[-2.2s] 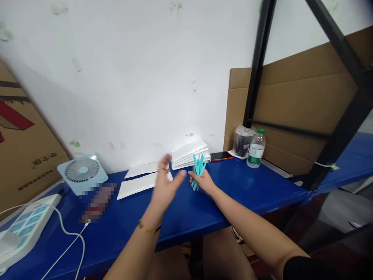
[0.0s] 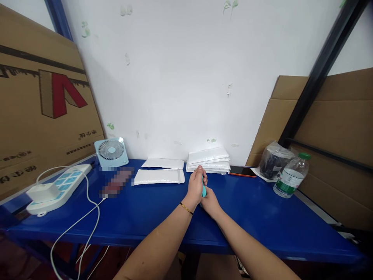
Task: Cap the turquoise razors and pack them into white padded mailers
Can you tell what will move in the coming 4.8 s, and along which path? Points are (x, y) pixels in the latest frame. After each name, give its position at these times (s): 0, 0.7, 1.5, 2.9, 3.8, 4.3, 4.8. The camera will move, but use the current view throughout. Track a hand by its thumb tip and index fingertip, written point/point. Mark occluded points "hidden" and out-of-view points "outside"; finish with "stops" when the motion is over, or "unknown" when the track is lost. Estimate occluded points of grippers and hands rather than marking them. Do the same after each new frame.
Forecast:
bundle of turquoise razors: (203, 191) (210, 182) hidden hidden hidden hidden hidden
white padded mailer: (160, 177) (170, 178) (207, 172) (194, 204) (184, 197) (166, 157) (158, 156)
left hand: (201, 166)/(207, 176) (168, 189)/(170, 176) (208, 183)/(206, 167) (192, 238)/(199, 228) (197, 214)/(201, 208) (175, 160)/(172, 162) (179, 177)/(177, 178)
right hand: (196, 195)/(198, 195) (218, 186)/(217, 183) (211, 161)/(207, 161) (210, 223)/(208, 225) (211, 208)/(208, 211) (210, 213)/(208, 206) (227, 230)/(224, 237)

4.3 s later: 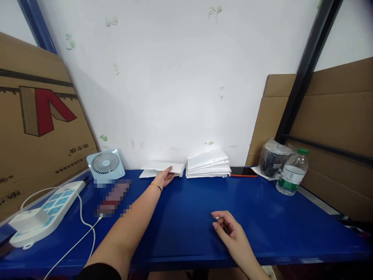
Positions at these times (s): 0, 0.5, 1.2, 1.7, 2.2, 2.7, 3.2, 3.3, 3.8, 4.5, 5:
white padded mailer: (163, 168) (155, 170) stops
white padded mailer: (207, 157) (207, 157) (207, 157) (207, 157) (207, 157) (191, 162) (181, 193) (180, 188) (184, 173) (169, 171) (161, 160)
bunch of turquoise razors: hidden hidden hidden hidden hidden hidden hidden hidden (210, 209) (210, 199) (210, 199)
left hand: (173, 168)/(170, 170) (179, 186)/(177, 188) (210, 205)/(207, 201) (206, 199)/(207, 200) (191, 186)/(193, 186) (175, 175)/(192, 178) (168, 175)/(177, 175) (174, 173)/(180, 171) (196, 172)/(192, 163) (183, 173)/(177, 162) (175, 162)/(176, 154)
right hand: (215, 224)/(212, 217) (236, 246)/(234, 255) (227, 245)/(220, 246) (226, 243)/(219, 247) (230, 155)/(232, 157) (207, 170)/(202, 166) (209, 206)/(203, 200) (219, 198)/(212, 191) (210, 195)/(208, 199) (219, 181)/(221, 188) (217, 183)/(218, 187)

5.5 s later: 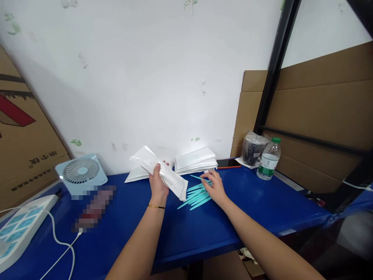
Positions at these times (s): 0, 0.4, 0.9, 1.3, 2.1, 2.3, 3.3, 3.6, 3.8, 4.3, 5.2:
white padded mailer: (160, 171) (164, 183) (153, 181) (145, 188) stops
left hand: (159, 165)/(160, 163) (152, 173)/(158, 171) (144, 175)/(149, 173) (143, 187)/(138, 186) (198, 196)/(196, 185) (192, 189)/(192, 190) (189, 184)/(188, 182) (191, 189)/(189, 191) (186, 185)/(184, 186) (190, 189)/(188, 191) (187, 185)/(185, 188)
right hand: (203, 180)/(201, 179) (183, 187)/(184, 183) (184, 185)/(184, 185) (211, 187)/(209, 182) (208, 178)/(205, 178) (205, 184)/(203, 182) (205, 181)/(206, 181) (204, 187)/(206, 186) (210, 182)/(211, 181) (201, 187)/(201, 187) (210, 183)/(212, 183)

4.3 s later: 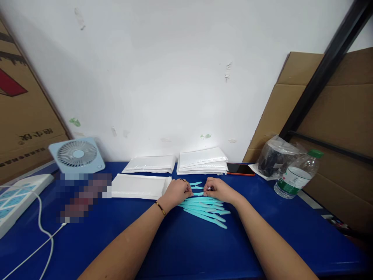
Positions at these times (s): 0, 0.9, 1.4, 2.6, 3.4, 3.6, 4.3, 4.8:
left hand: (192, 194)/(189, 195) (188, 188)/(186, 191) (192, 195)/(191, 197) (193, 205)/(188, 201) (196, 205)/(194, 201) (196, 204)/(193, 204) (198, 208)/(195, 206) (193, 204)/(189, 198)
right hand: (205, 193)/(205, 193) (217, 190)/(218, 190) (214, 197)/(216, 196) (215, 192)/(216, 193) (220, 205)/(220, 203) (219, 212)/(220, 208) (226, 216)/(224, 209) (220, 200)/(220, 196)

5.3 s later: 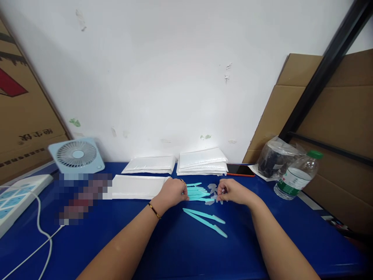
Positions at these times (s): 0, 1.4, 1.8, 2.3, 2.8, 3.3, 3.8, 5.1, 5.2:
bunch of turquoise razors: (198, 198) (198, 198) (198, 199) (196, 206) stops
left hand: (189, 201)/(185, 197) (194, 209)/(190, 199) (207, 221)/(202, 194) (198, 202)/(193, 186) (192, 190)/(192, 184) (189, 189)/(189, 189) (191, 187)/(191, 185) (190, 189)/(189, 191) (190, 190)/(189, 190)
right hand: (217, 200)/(220, 197) (224, 206)/(224, 203) (215, 184)/(212, 184) (209, 182)/(206, 182) (210, 182)/(206, 182) (212, 187)/(211, 186) (206, 186)/(204, 185) (208, 190)/(208, 190) (209, 191)/(208, 191)

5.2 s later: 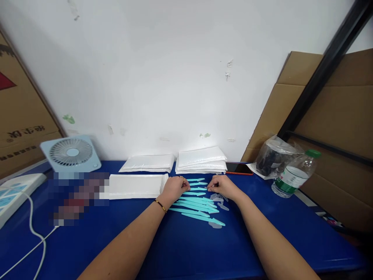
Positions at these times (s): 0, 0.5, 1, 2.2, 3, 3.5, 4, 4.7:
left hand: (189, 188)/(188, 189) (191, 186)/(190, 186) (188, 193)/(187, 192) (191, 196)/(188, 196) (193, 201)/(190, 195) (190, 194)/(189, 194) (190, 193)/(189, 193) (196, 203)/(194, 203)
right hand: (208, 189)/(207, 189) (206, 186)/(204, 185) (212, 191)/(210, 191) (221, 186)/(221, 185) (212, 191)/(209, 190) (213, 193)/(211, 193) (209, 194)/(208, 194) (217, 201)/(217, 199)

